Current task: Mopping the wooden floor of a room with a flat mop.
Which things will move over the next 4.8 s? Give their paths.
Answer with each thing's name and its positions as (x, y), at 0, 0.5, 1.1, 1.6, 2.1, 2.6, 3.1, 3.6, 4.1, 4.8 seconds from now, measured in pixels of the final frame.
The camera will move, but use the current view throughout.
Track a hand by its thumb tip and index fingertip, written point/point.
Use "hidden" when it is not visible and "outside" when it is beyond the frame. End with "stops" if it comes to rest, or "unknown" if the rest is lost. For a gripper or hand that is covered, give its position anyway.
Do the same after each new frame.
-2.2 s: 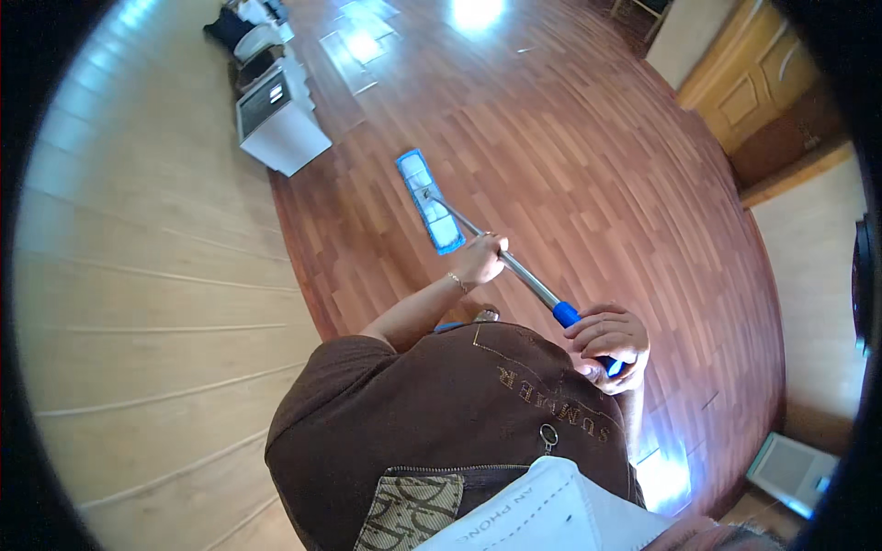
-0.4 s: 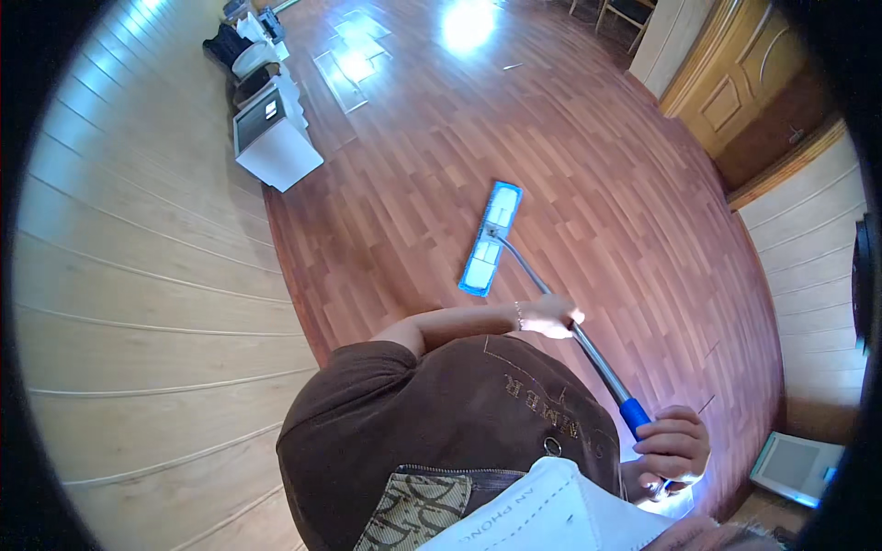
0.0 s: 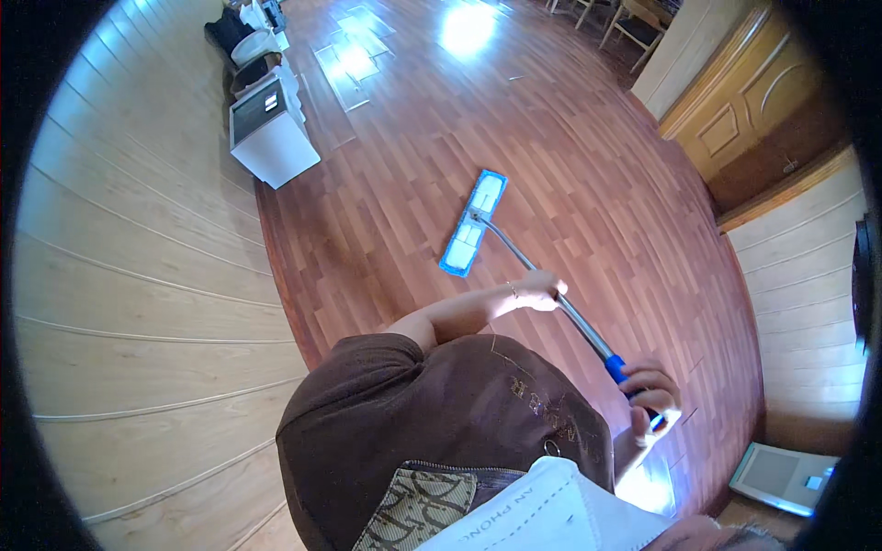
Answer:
blue flat mop with metal pole: (524, 260) (417, 217) (330, 247) (334, 326) (347, 371) (420, 307) (442, 279) (420, 292) (523, 245) (630, 350)
left hand: (552, 302)/(551, 299) (459, 251)/(454, 248) (379, 259)/(376, 258) (390, 309)/(386, 311) (405, 334)/(395, 339) (467, 303)/(458, 304) (423, 321)/(426, 273) (375, 411)/(336, 390) (364, 269)/(351, 247) (622, 307)/(630, 303)
right hand: (630, 412)/(635, 400) (498, 329)/(502, 319) (411, 314)/(411, 309) (487, 365)/(468, 351) (488, 438)/(500, 422) (497, 496)/(484, 475) (428, 347)/(417, 333) (420, 297)/(425, 286) (467, 267)/(470, 264) (598, 353)/(606, 356)

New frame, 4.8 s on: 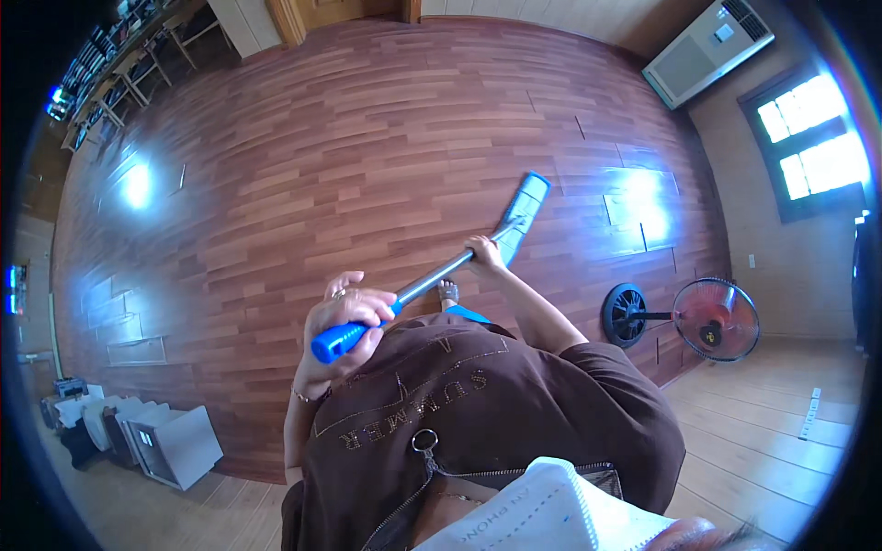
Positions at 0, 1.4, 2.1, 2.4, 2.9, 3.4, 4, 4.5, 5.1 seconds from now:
blue flat mop with metal pole: (462, 258) (368, 186) (427, 193) (492, 192) (547, 227) (524, 208) (422, 163) (371, 205) (323, 218)
left hand: (380, 328)/(374, 326) (384, 373)/(349, 357) (282, 451)/(260, 413) (424, 245)/(410, 229) (497, 202)/(495, 189) (491, 233)/(476, 220) (463, 215)/(459, 207) (494, 194)/(465, 198) (405, 209)/(391, 206)
right hand: (460, 261)/(467, 254) (345, 261)/(342, 259) (390, 270)/(385, 267) (474, 224)/(477, 219) (523, 258)/(526, 250) (500, 238)/(502, 231) (397, 208)/(399, 172) (468, 191)/(428, 156) (479, 226)/(477, 194)

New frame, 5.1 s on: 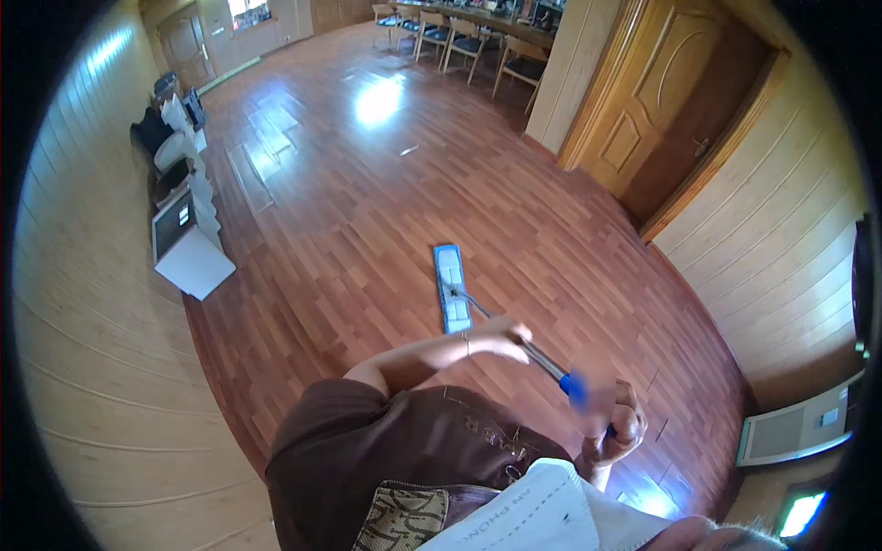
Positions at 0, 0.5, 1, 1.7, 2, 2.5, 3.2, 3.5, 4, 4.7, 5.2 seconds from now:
blue flat mop with metal pole: (488, 315) (455, 312) (373, 348) (404, 343) (415, 305) (490, 294) (438, 248) (389, 243) (372, 280) (460, 220) (549, 254)
left hand: (522, 362)/(517, 350) (500, 349)/(483, 339) (387, 345)/(377, 349) (401, 363)/(400, 360) (450, 349)/(447, 346) (506, 358)/(502, 355) (462, 297)/(452, 290) (419, 283)/(407, 279) (374, 301)/(367, 301) (463, 272)/(450, 265) (533, 322)/(533, 318)
right hand: (580, 429)/(592, 412) (581, 443)/(589, 421) (471, 412)/(474, 387) (562, 358)/(535, 352) (592, 423)/(569, 415) (503, 464)/(501, 451) (441, 345)/(454, 334) (429, 325)/(434, 318) (446, 285)/(444, 291) (549, 265)/(549, 265) (578, 323)/(589, 329)

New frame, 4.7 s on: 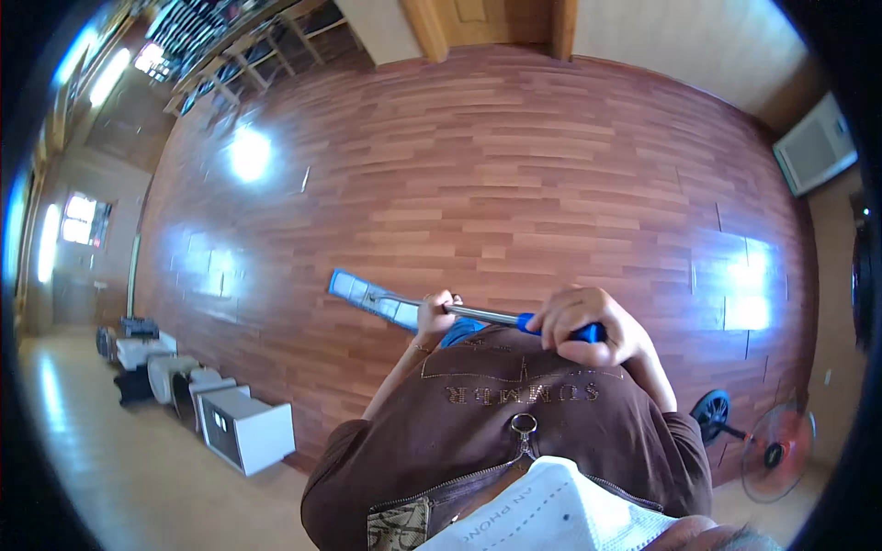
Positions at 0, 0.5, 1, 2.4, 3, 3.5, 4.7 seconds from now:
blue flat mop with metal pole: (418, 303) (532, 248) (539, 243) (319, 294) (358, 287) (463, 230) (687, 288)
left hand: (460, 304)/(445, 310) (562, 297)/(559, 293) (574, 297)/(578, 297) (341, 306)/(335, 310) (388, 294)/(379, 297) (495, 260)/(491, 260) (652, 339)/(649, 329)
right hand: (560, 353)/(558, 348) (630, 443)/(644, 427) (611, 461)/(623, 435) (333, 296)/(337, 295) (396, 272)/(404, 279) (569, 356)/(578, 347) (677, 457)/(680, 461)

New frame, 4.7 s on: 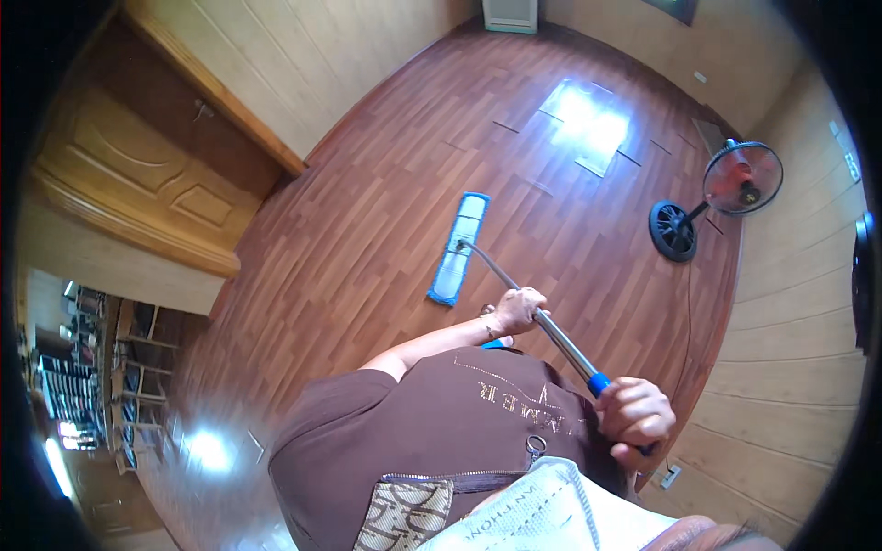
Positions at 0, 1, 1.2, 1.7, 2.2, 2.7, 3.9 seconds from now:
blue flat mop with metal pole: (509, 282) (524, 123) (534, 130) (507, 112) (461, 91) (389, 158) (326, 188)
left hand: (547, 317)/(537, 313) (556, 201)/(570, 174) (532, 173)/(556, 135) (503, 111)/(501, 92) (470, 86)/(461, 67) (449, 143)/(420, 123) (371, 161)/(354, 154)
right hand: (610, 454)/(626, 441) (546, 201)/(562, 191) (543, 155)/(553, 153) (502, 145)/(510, 147) (462, 131)/(472, 128) (402, 207)/(406, 199) (357, 254)/(359, 255)

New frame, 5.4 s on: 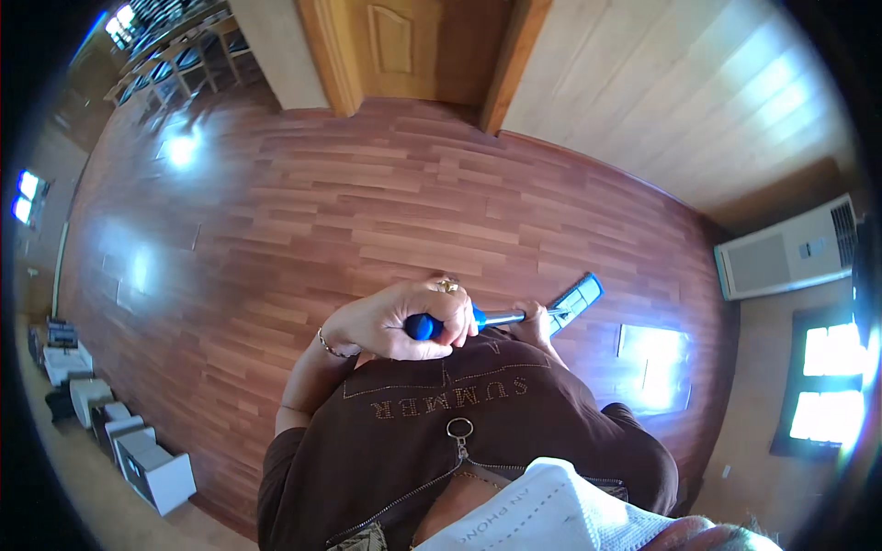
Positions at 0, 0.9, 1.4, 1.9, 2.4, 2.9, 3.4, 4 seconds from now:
blue flat mop with metal pole: (518, 317) (403, 160) (346, 214) (333, 413) (324, 386) (325, 271) (393, 246) (414, 309)
left hand: (449, 356)/(444, 347) (392, 202)/(390, 198) (361, 286)/(351, 280) outside (467, 540)/(442, 547) (359, 355)/(351, 357) (373, 346)/(368, 338) (328, 392)/(321, 390)
right hand: (509, 315)/(516, 315) (395, 186)/(412, 180) (353, 244)/(353, 237) (377, 441)/(373, 434) (358, 412)/(358, 407) (330, 290)/(334, 282) (385, 256)/(395, 252) (419, 303)/(426, 301)

